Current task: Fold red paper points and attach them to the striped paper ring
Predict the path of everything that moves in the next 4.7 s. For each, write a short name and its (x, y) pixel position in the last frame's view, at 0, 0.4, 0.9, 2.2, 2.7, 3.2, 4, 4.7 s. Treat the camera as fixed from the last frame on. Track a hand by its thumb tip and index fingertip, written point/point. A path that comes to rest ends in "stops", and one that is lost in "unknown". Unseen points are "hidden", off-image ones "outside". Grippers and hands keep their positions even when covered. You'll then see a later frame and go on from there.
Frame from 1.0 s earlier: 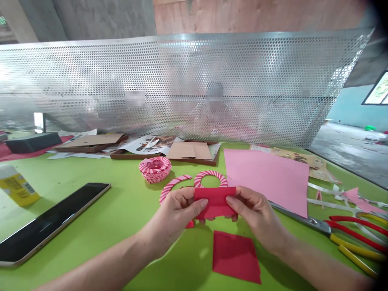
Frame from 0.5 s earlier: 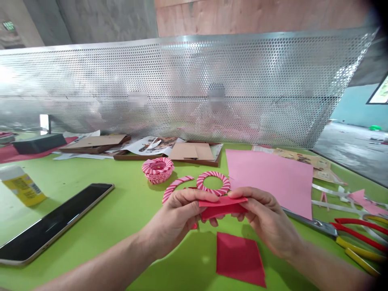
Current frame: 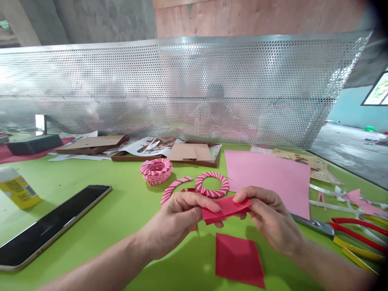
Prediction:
folded red paper strip: (226, 209) (227, 210) (219, 195) (216, 213) (216, 214) (216, 215) (217, 213) (205, 206)
left hand: (213, 211)/(222, 210) (212, 215)/(222, 215) (210, 213)/(223, 203) (216, 209)/(213, 227) (218, 213)/(214, 227) (218, 213)/(216, 226) (217, 212)/(214, 227) (205, 200)/(202, 213)
right hand: (243, 198)/(238, 201) (245, 199)/(240, 205) (239, 192)/(230, 179) (222, 212)/(221, 224) (217, 219)/(218, 224) (217, 219)/(222, 229) (220, 214)/(220, 224) (230, 200)/(227, 198)

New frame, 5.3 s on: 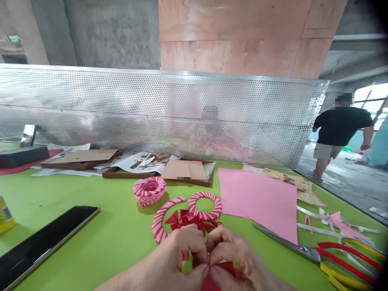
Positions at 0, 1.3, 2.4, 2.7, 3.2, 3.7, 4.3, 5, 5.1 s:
folded red paper strip: (217, 275) (229, 220) (214, 229) (207, 232) (208, 235) (210, 241) (212, 241) stops
left hand: (199, 270)/(201, 275) (202, 231)/(197, 244) (203, 222)/(206, 251) (204, 227)/(203, 247) (210, 233)/(209, 252) (211, 242)/(210, 255) (210, 250)/(206, 269) (207, 241)/(210, 255) (206, 240)/(210, 254)
right hand: (215, 272)/(208, 280) (231, 210)/(233, 221) (229, 241)/(218, 237) (225, 249)/(213, 238) (228, 258)/(215, 262) (225, 260)/(214, 258) (215, 239)/(215, 247) (216, 242)/(217, 251) (216, 241)/(217, 250)

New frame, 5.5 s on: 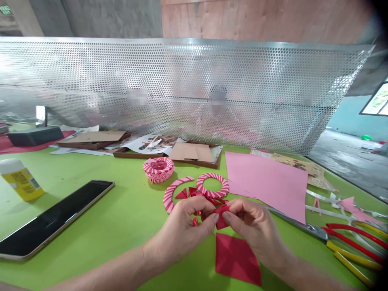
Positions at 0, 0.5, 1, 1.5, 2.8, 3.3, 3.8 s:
folded red paper strip: (222, 217) (220, 217) (220, 224) (224, 205) (218, 210) (219, 208) (220, 208)
left hand: (217, 217)/(219, 226) (213, 214)/(215, 226) (213, 223)/(217, 231) (211, 217)/(218, 211) (219, 214)/(221, 223) (216, 209)/(221, 219) (216, 210)/(215, 226)
right hand: (225, 216)/(225, 224) (225, 212)/(222, 209) (223, 223)/(226, 233) (232, 204)/(226, 205) (226, 212)/(221, 213) (228, 208)/(223, 211) (229, 207)/(223, 211)

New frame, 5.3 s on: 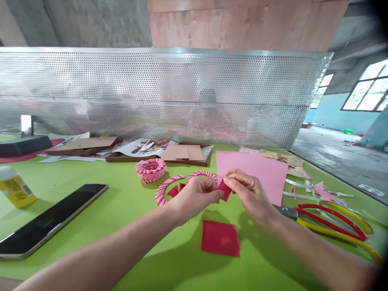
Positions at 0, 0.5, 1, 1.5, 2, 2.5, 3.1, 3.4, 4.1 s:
folded red paper strip: (224, 190) (215, 187) (215, 188) (218, 198) (215, 189) (219, 191) (217, 193) (217, 189) (198, 188)
left hand: (225, 192)/(222, 201) (214, 191)/(212, 202) (215, 193)/(219, 198) (215, 201)/(221, 207) (216, 194)/(220, 200) (219, 196)/(222, 191) (214, 184)/(220, 195) (216, 187)/(217, 200) (201, 189)/(198, 198)
right hand: (225, 179)/(225, 190) (227, 192)/(221, 179) (229, 196)/(221, 185) (226, 201)/(221, 200) (230, 196)/(221, 184) (230, 197)/(225, 197) (236, 201)/(226, 201) (236, 201)/(227, 201) (213, 203)/(206, 202)

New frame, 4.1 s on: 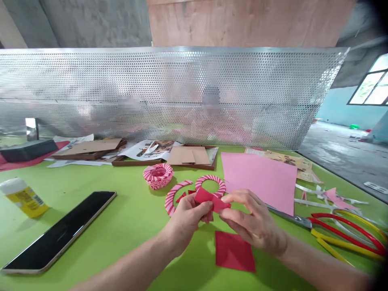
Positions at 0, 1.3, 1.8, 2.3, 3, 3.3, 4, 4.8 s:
folded red paper strip: (212, 201) (212, 210) (213, 210) (212, 212) (211, 212) (210, 206) (211, 205) (218, 207)
left hand: (215, 202)/(213, 212) (219, 214)/(223, 229) (221, 217)/(226, 228) (225, 219)/(225, 234) (222, 221)/(223, 238) (219, 212)/(219, 226) (224, 214)/(226, 223) (215, 208)/(212, 221)
right hand: (229, 218)/(222, 218) (223, 209)/(226, 213) (224, 206)/(227, 213) (223, 207)/(226, 213) (222, 207)/(226, 205) (237, 193)/(225, 197) (224, 206)/(219, 221) (221, 213)/(228, 223)

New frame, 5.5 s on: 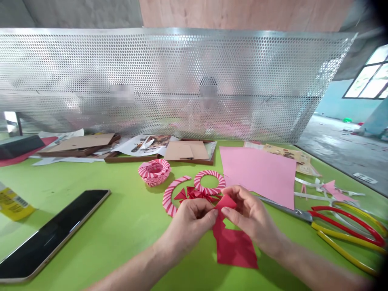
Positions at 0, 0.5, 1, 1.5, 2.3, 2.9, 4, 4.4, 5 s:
folded red paper strip: (222, 213) (220, 219) (218, 221) (220, 216) (218, 219) (220, 217) (225, 214) (218, 200) (219, 200)
left hand: (220, 211)/(219, 227) (220, 210)/(217, 227) (218, 205)/(217, 224) (219, 208)/(220, 225) (221, 208)/(219, 231) (220, 207)/(217, 227) (223, 214)/(220, 231) (216, 203)/(216, 216) (223, 206)/(223, 218)
right hand: (224, 208)/(223, 198) (226, 215)/(220, 215) (233, 220)/(219, 213) (235, 204)/(219, 204) (223, 214)/(217, 213) (225, 208)/(221, 220) (228, 199)/(233, 212) (223, 206)/(220, 211) (227, 205)/(220, 200)

